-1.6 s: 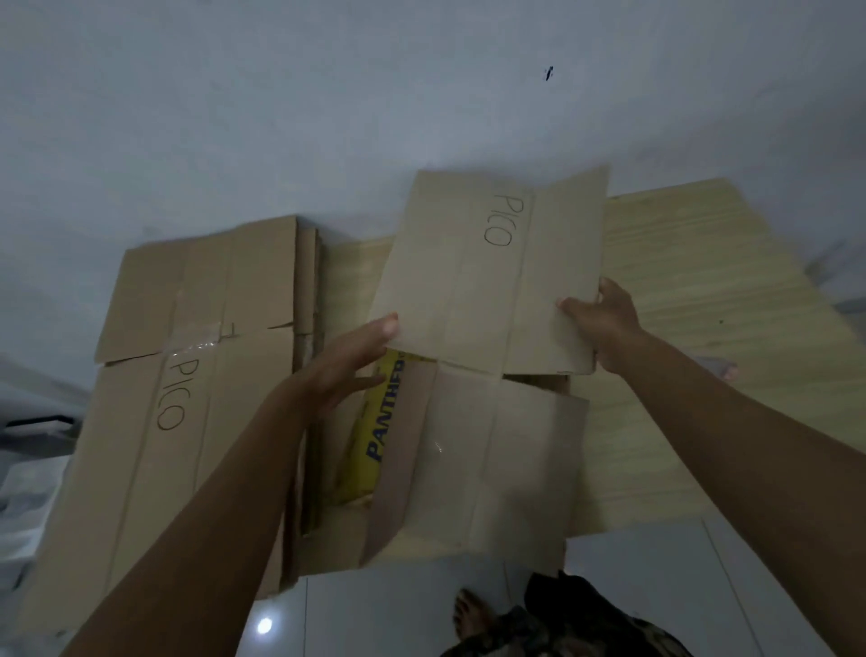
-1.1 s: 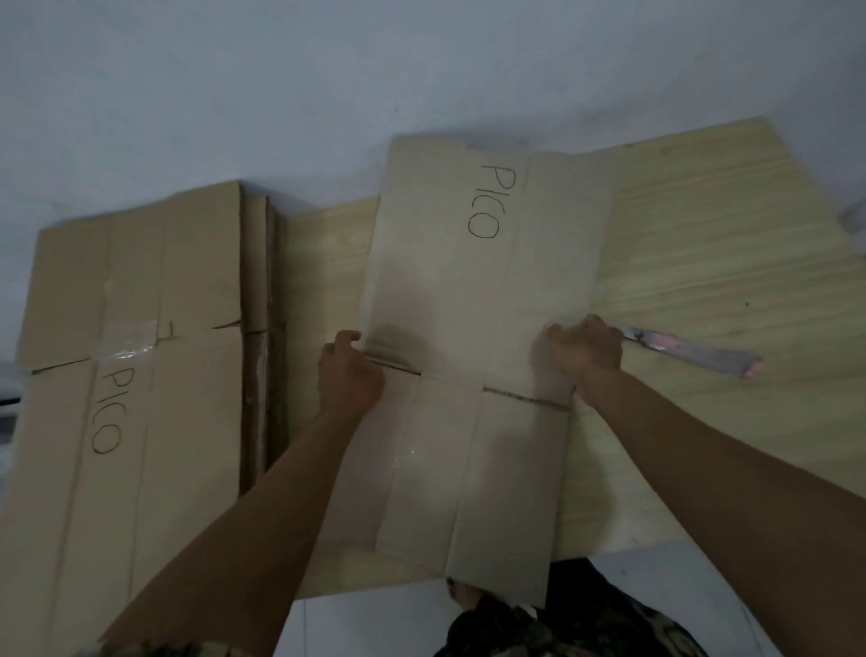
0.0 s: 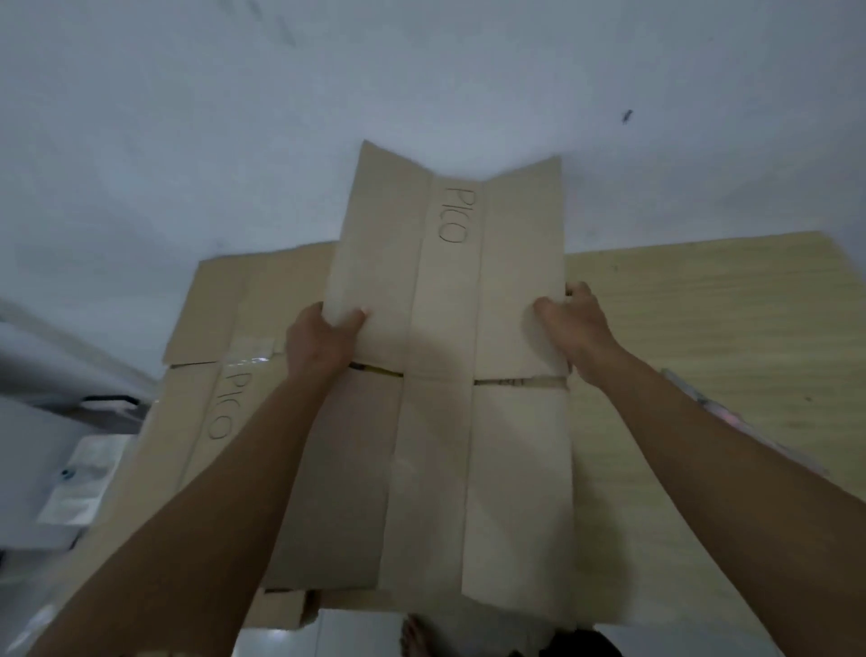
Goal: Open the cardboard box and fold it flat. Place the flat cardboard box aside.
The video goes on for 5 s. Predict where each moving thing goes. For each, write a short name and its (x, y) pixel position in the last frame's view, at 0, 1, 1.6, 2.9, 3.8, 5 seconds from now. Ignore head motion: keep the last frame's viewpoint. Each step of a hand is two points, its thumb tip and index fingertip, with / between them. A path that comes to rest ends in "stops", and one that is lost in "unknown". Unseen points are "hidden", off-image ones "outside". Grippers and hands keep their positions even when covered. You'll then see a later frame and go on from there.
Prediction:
cardboard box marked PICO: (440, 373) (237, 412) (227, 401) hidden hidden hidden
left hand: (364, 305)/(340, 314) (194, 376)/(161, 366) (208, 358)/(185, 340) outside outside outside
right hand: (537, 300)/(550, 293) (273, 376)/(326, 342) (273, 358)/(324, 323) outside outside outside

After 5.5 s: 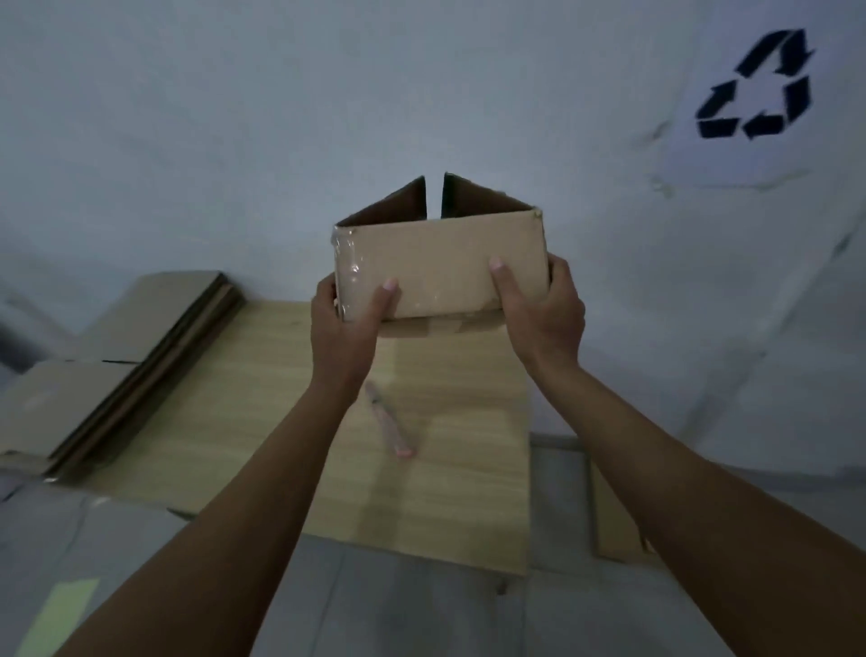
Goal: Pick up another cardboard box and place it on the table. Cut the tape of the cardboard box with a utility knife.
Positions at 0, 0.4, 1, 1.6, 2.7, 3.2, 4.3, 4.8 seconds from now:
plain brown taped cardboard box: (441, 260) (307, 310) (269, 366) (285, 390) (271, 392) (272, 391) (287, 395) (286, 395)
clear and pink utility knife: (388, 421) (388, 421) (388, 421) (388, 421) (381, 410) (330, 336) (254, 324) (250, 320)
left hand: (395, 280)/(364, 274) (247, 267)/(236, 259) (216, 302)/(222, 298) (235, 345)/(239, 350) (269, 349)/(271, 336) (271, 341)/(273, 332) (269, 327)/(280, 321) (270, 326)/(280, 321)
right hand: (497, 257)/(531, 250) (335, 265)/(354, 255) (267, 305)/(304, 301) (274, 342)/(318, 337) (382, 414)/(390, 410) (331, 335)/(331, 336) (250, 326)/(268, 325) (246, 317)/(263, 324)

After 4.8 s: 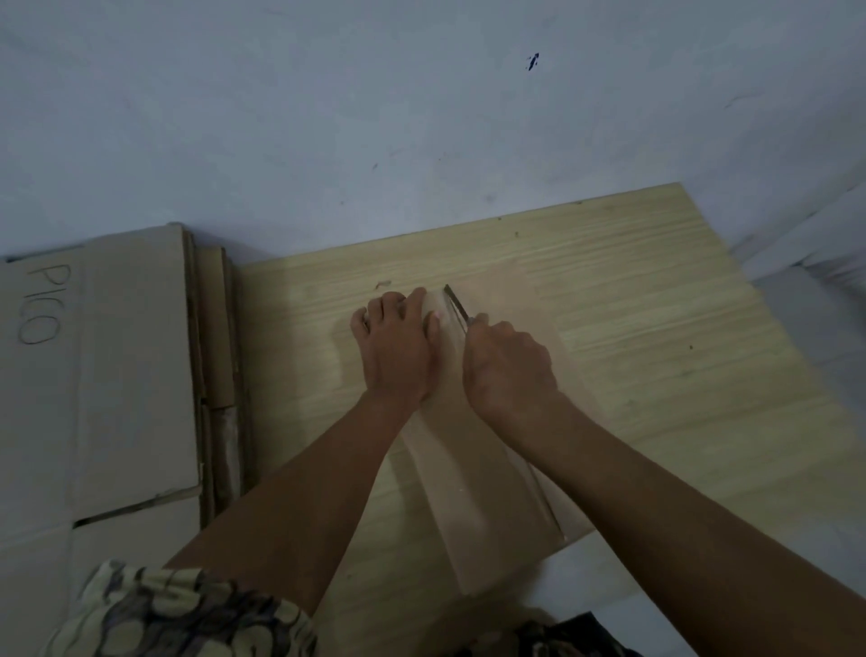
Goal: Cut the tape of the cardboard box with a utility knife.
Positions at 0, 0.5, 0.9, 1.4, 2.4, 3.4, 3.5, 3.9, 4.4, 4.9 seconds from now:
plain brown taped cardboard box: (484, 409) (485, 418) (494, 413) (497, 419) (521, 413) (508, 389) stops
clear and pink utility knife: (468, 329) (485, 359) (512, 397) (560, 468) (629, 539) (619, 553) (627, 560) (631, 576) (650, 587) (651, 596)
left hand: (429, 316)/(412, 297) (430, 316)/(413, 298) (437, 336)/(432, 323) (478, 439)/(449, 391) (537, 544)/(498, 426) (520, 514)/(488, 398) (521, 514)/(486, 400) (522, 510)/(487, 396) (519, 517)/(483, 403) (521, 506)/(486, 394)
right hand: (474, 327)/(478, 324) (495, 364)/(489, 353) (510, 391)/(509, 384) (540, 446)/(539, 431) (598, 493)/(585, 478) (595, 516)/(586, 500) (604, 520)/(597, 509) (607, 532)/(591, 515) (625, 531)/(610, 506) (626, 553)/(610, 533)

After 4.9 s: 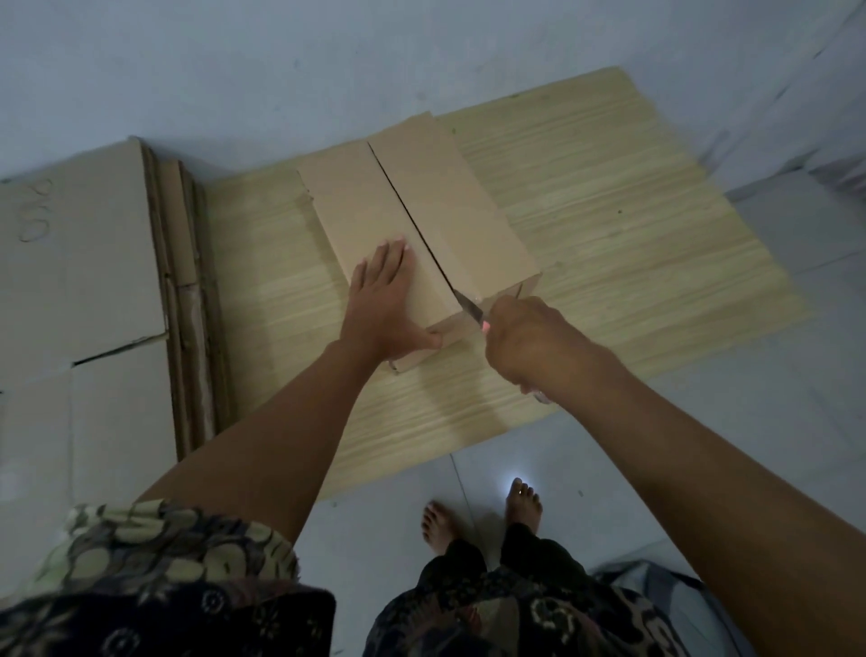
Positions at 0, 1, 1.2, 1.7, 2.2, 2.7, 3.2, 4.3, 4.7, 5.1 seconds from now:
plain brown taped cardboard box: (415, 236) (412, 232) (414, 234) (415, 234) (414, 233) (414, 231) (413, 227) (396, 218) (393, 209) (384, 203)
clear and pink utility knife: (487, 326) (511, 350) (500, 359) (505, 380) (501, 380) (497, 371) (495, 366) (484, 348) (470, 329) (476, 316)
left hand: (441, 339)/(401, 244) (425, 331)/(410, 269) (422, 327)/(411, 293) (419, 322)/(412, 293) (418, 318)/(412, 288) (420, 318)/(412, 290) (420, 315)/(414, 287) (419, 307)/(412, 279) (429, 303)/(402, 250) (428, 297)/(403, 245)
right hand: (498, 331)/(495, 328) (508, 340)/(513, 367) (503, 354)/(512, 380) (492, 364)/(498, 393) (489, 366)/(495, 395) (485, 352)/(496, 384) (485, 348)/(490, 376) (479, 329)/(479, 360) (468, 310)/(474, 348) (471, 300)/(475, 336)

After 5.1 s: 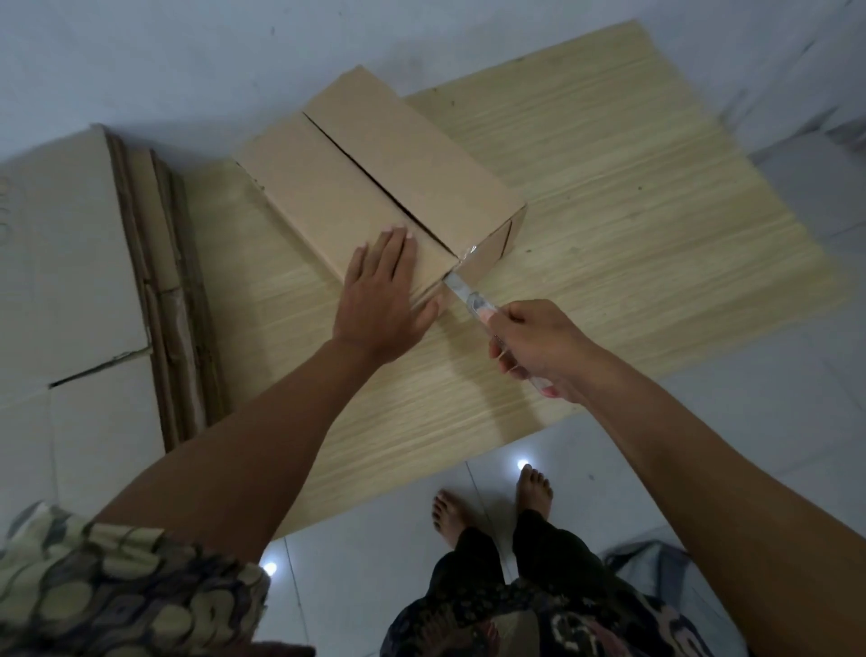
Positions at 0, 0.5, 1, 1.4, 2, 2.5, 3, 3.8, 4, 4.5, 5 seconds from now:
plain brown taped cardboard box: (382, 191) (378, 183) (377, 184) (381, 184) (387, 182) (383, 176) (377, 172) (390, 169) (385, 169) (391, 178) (418, 180)
clear and pink utility knife: (490, 318) (489, 304) (516, 309) (506, 295) (484, 270) (498, 293) (482, 287) (544, 264) (543, 264) (539, 272) (565, 281)
left hand: (435, 295)/(404, 237) (434, 274)/(420, 238) (423, 268)/(425, 259) (416, 280)/(421, 274) (412, 286)/(426, 272) (407, 276)/(420, 269) (410, 265)/(414, 255) (463, 236)/(420, 186) (462, 218)/(408, 182) (460, 188)/(441, 196) (454, 211)/(457, 210)
right hand: (484, 300)/(490, 340) (485, 289)/(486, 326) (507, 316)/(520, 333) (497, 285)/(489, 291) (494, 284)/(492, 279) (487, 278)/(474, 298) (467, 263)/(453, 276) (543, 246)/(522, 258) (541, 248)/(522, 262) (536, 254)/(516, 258) (559, 265)/(561, 304)

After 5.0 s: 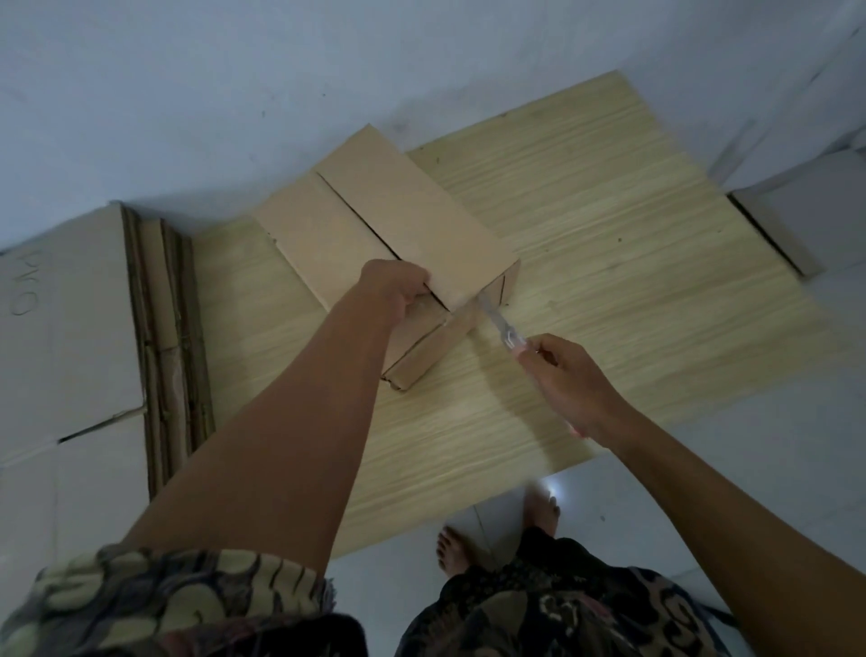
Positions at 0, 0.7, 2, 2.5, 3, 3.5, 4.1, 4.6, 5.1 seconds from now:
plain brown taped cardboard box: (387, 248) (405, 247) (382, 267) (406, 278) (428, 260) (420, 248) (419, 240) (417, 234) (436, 242)
clear and pink utility knife: (522, 350) (503, 371) (510, 250) (553, 200) (558, 205) (551, 194) (541, 202) (551, 225) (563, 243)
left hand: (425, 274)/(426, 275) (444, 271)/(439, 288) (456, 240)/(393, 231) (458, 236)/(433, 242) (482, 200)/(485, 224) (475, 210)/(478, 233) (481, 207)/(482, 226) (477, 204)/(478, 219) (490, 235)/(495, 247)
right hand: (514, 335)/(521, 370) (491, 365)/(498, 394) (494, 245)/(491, 240) (537, 199)/(534, 202) (550, 200)/(538, 203) (544, 192)/(531, 203) (530, 204)/(520, 218) (537, 230)/(530, 245) (565, 245)/(555, 250)

